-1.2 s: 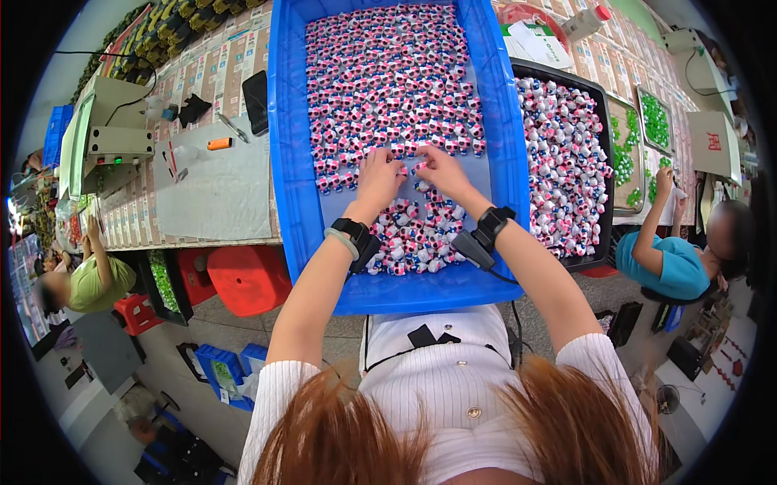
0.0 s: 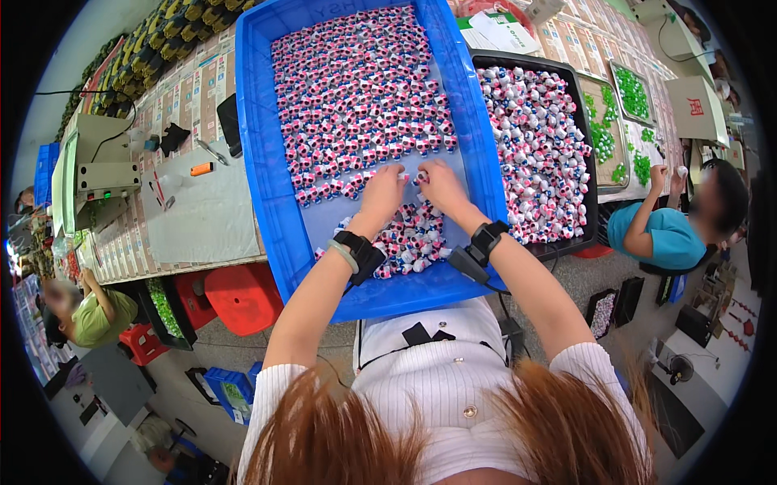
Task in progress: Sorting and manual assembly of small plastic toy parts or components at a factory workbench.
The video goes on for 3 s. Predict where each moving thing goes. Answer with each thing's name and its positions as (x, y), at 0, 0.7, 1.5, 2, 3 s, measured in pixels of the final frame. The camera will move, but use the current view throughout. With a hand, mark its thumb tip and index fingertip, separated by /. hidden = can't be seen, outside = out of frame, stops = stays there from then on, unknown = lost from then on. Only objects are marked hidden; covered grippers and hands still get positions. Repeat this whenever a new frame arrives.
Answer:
small pink, white and blue toy: (421, 178) (408, 165) hidden hidden hidden
small pink, white and blue toy: hidden hidden hidden (431, 208) (453, 162)
left hand: (404, 180)/(402, 170) (381, 204)/(381, 200) (419, 173)/(422, 158) (427, 211)/(423, 207) (382, 194)/(386, 187)
right hand: (426, 181)/(422, 169) (432, 181)/(425, 171) (429, 162)/(434, 159) (436, 212)/(436, 201) (419, 185)/(411, 174)

